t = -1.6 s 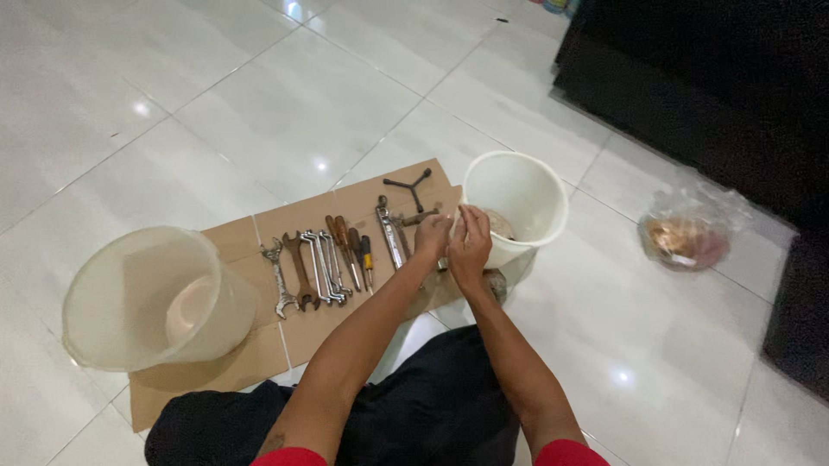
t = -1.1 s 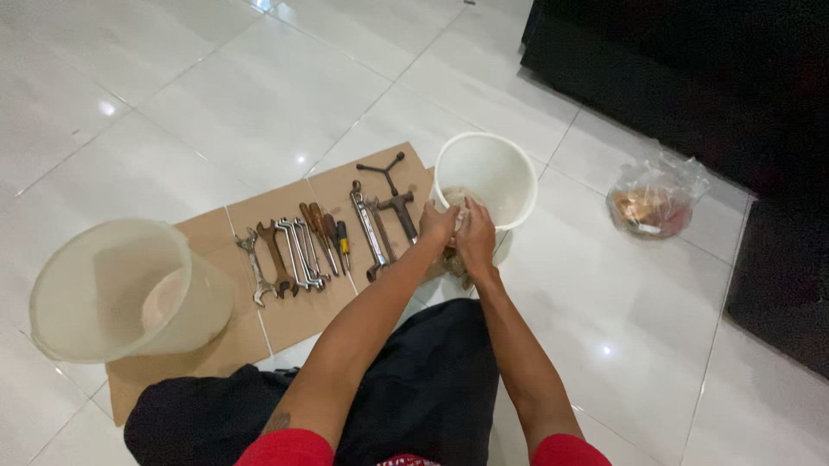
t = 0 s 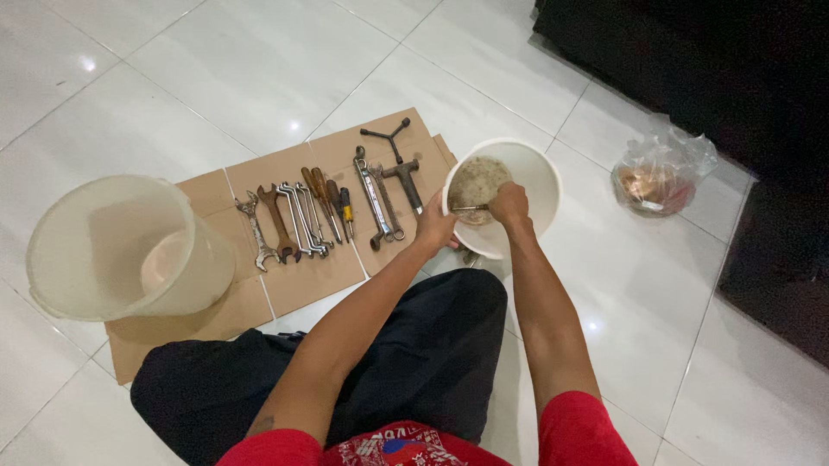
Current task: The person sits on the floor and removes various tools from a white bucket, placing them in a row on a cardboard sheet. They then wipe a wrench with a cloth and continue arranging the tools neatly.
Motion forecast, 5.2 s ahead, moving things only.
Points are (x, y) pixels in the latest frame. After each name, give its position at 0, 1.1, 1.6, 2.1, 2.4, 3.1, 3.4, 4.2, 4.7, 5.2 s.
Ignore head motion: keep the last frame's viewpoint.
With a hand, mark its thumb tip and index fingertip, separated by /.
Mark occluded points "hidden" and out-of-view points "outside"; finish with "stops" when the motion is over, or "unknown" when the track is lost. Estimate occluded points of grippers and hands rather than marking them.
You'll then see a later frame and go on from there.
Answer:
white plastic bucket: (501, 198) (503, 207) (503, 210) (507, 192) (507, 177) (494, 165) stops
small black-handled screwdriver: (477, 207) (478, 211) (479, 215) (490, 189) (494, 167) (484, 157) (469, 152) (330, 175) (276, 219) (288, 232)
left hand: (455, 216)/(452, 185) (454, 220)/(457, 187) (453, 221)/(454, 187) (458, 211)/(457, 177) (465, 193)/(458, 170) (452, 180)/(437, 165) (417, 189)/(411, 178) (312, 193)/(299, 174) (299, 220)/(284, 186) (311, 227)/(306, 212)
right hand: (497, 202)/(499, 199) (488, 218)/(491, 207) (493, 218)/(492, 214) (496, 201)/(499, 197) (498, 188)/(504, 186) (485, 172)/(493, 178) (471, 167)/(481, 169) (359, 172)/(372, 170) (309, 201)/(321, 193) (309, 205)/(320, 196)

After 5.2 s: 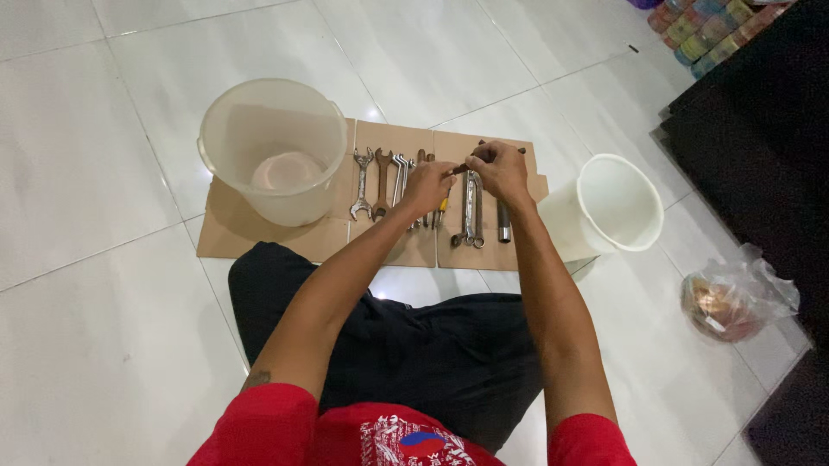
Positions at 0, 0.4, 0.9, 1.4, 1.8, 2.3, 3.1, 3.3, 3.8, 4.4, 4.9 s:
small black-handled screwdriver: (464, 166) (469, 165) (470, 171) (467, 184) (461, 184) (458, 182) (461, 190) stops
left hand: (456, 177)/(458, 164) (464, 184)/(459, 190) (466, 195)/(465, 195) (446, 199)/(443, 199) (441, 192)/(435, 188) (438, 195)/(433, 194) (448, 209)/(443, 207) (457, 210)/(451, 208) (475, 216)/(470, 214) (499, 237)/(495, 230) (498, 245)/(493, 238)
right hand: (469, 159)/(477, 156) (469, 166)/(476, 163) (465, 179)/(463, 188) (461, 192)/(465, 200) (455, 191)/(462, 196) (455, 190)/(460, 192) (478, 210)/(483, 205) (488, 209)/(496, 204) (510, 213)/(517, 210) (533, 239)/(533, 235) (529, 258)/(530, 261)

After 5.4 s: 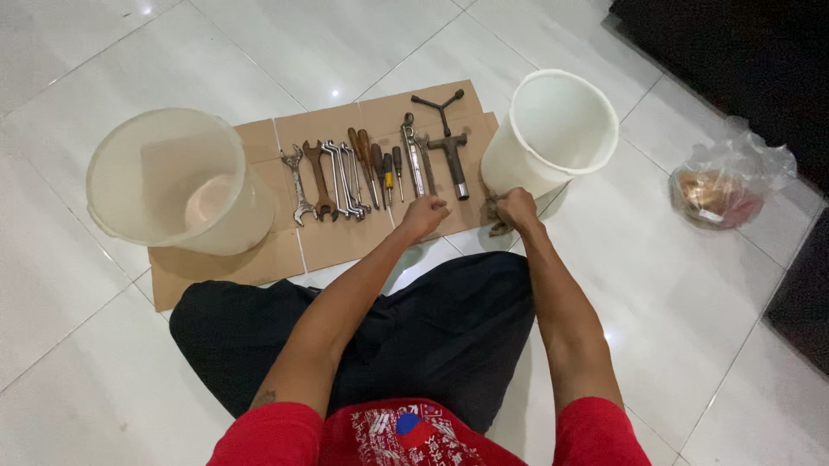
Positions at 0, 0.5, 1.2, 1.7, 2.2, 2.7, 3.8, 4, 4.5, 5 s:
dirty cloth rag: (497, 215) (490, 209) (418, 177) (384, 178) (386, 168) (374, 170) (371, 184) stops
left hand: (448, 211)/(444, 203) (447, 210)/(442, 203) (415, 183)/(409, 166) (384, 186)/(384, 175) (380, 179)/(387, 184) (370, 181)/(366, 174) (336, 192)/(325, 186) (329, 185)/(314, 180) (326, 185)/(317, 183) (324, 188)/(319, 186)
right hand: (502, 205)/(500, 203) (495, 196)/(495, 199) (441, 180)/(437, 167) (393, 178)/(390, 162) (389, 172)/(396, 162) (376, 185)/(380, 168) (371, 181)/(373, 180) (368, 178)/(370, 176) (365, 181)/(373, 177) (371, 184)/(372, 181)

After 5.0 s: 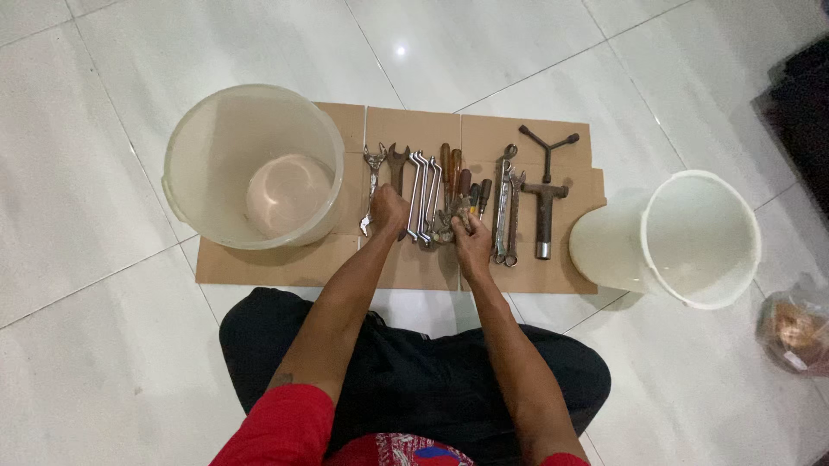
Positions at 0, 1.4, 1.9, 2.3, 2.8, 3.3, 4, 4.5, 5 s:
dirty cloth rag: (452, 220) (518, 206) (520, 185) (514, 187) (500, 191) (499, 180) (534, 139) (509, 148) (492, 183)
rusty open-end wrench: (396, 184) (474, 165) (484, 158) stops
left hand: (398, 201)/(392, 196) (478, 206)/(474, 195) (481, 200)/(481, 189) (486, 196)/(487, 192) (487, 205)/(484, 191) (482, 209)/(484, 190) (487, 210)/(484, 199) (489, 197)/(486, 191) (485, 205)/(484, 193)
right hand: (454, 220)/(454, 215) (516, 216)/(528, 193) (523, 193)/(522, 181) (508, 199)/(529, 180) (496, 205)/(509, 173) (495, 188)/(513, 167) (554, 146)/(548, 133) (518, 157)/(518, 150) (498, 192)/(498, 180)

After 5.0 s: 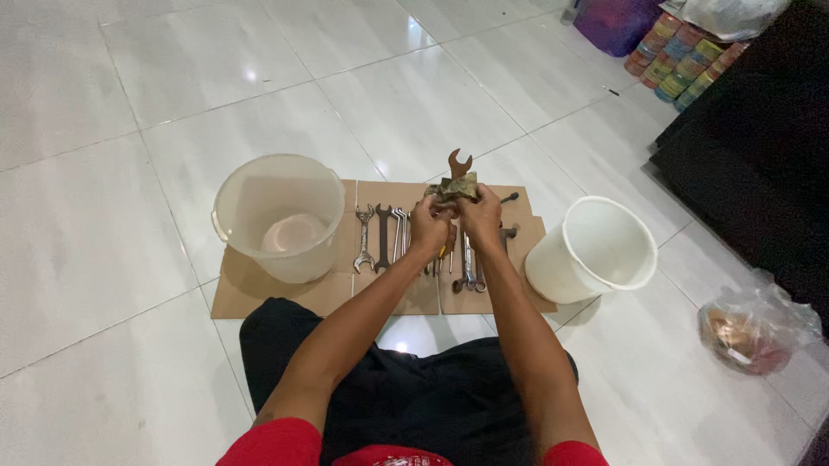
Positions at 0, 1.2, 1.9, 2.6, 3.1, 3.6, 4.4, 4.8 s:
dirty cloth rag: (453, 192) (455, 185) (470, 159) (479, 182) (490, 157) (457, 168) (484, 156) (456, 168)
right hand: (459, 197)/(457, 190) (459, 190)/(459, 184) (471, 169)/(467, 159) (483, 196)/(497, 176) (492, 164)/(490, 156) (466, 174)/(462, 170) (489, 165)/(494, 144) (469, 176)/(466, 165)

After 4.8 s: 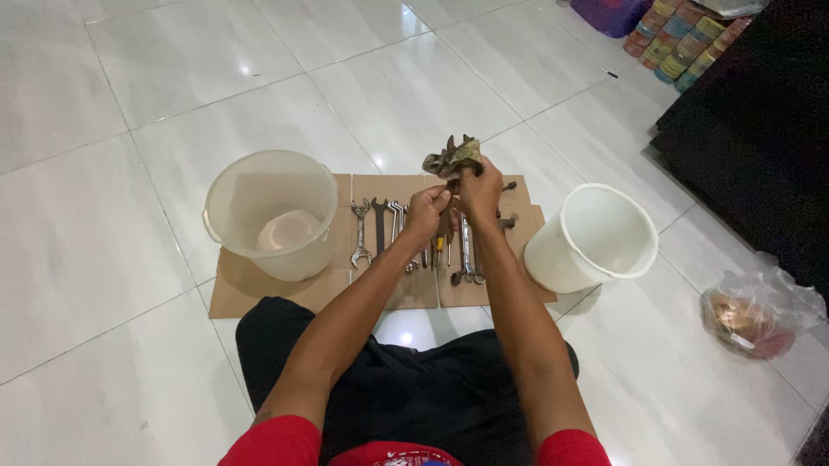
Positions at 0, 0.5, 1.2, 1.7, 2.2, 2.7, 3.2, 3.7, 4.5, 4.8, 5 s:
dirty cloth rag: (453, 159) (461, 180) (465, 155) (454, 182) (486, 154) (458, 175) (461, 183) (470, 168) (463, 178) (460, 187) (472, 175)
left hand: (449, 191)/(460, 194) (450, 194)/(458, 197) (465, 198)/(464, 193) (451, 198)/(452, 189) (458, 199)/(459, 190) (457, 201)/(458, 193) (456, 205)/(458, 194) (459, 202)/(459, 197) (452, 197)/(458, 193) stops
right hand: (467, 168)/(463, 157) (474, 190)/(471, 173) (478, 166)/(481, 145) (468, 189)/(468, 172) (493, 168)/(493, 154) (473, 185)/(472, 165) (475, 194)/(474, 176) (480, 184)/(495, 159) (474, 185)/(481, 168) (473, 194)/(470, 178) (483, 188)/(486, 172)

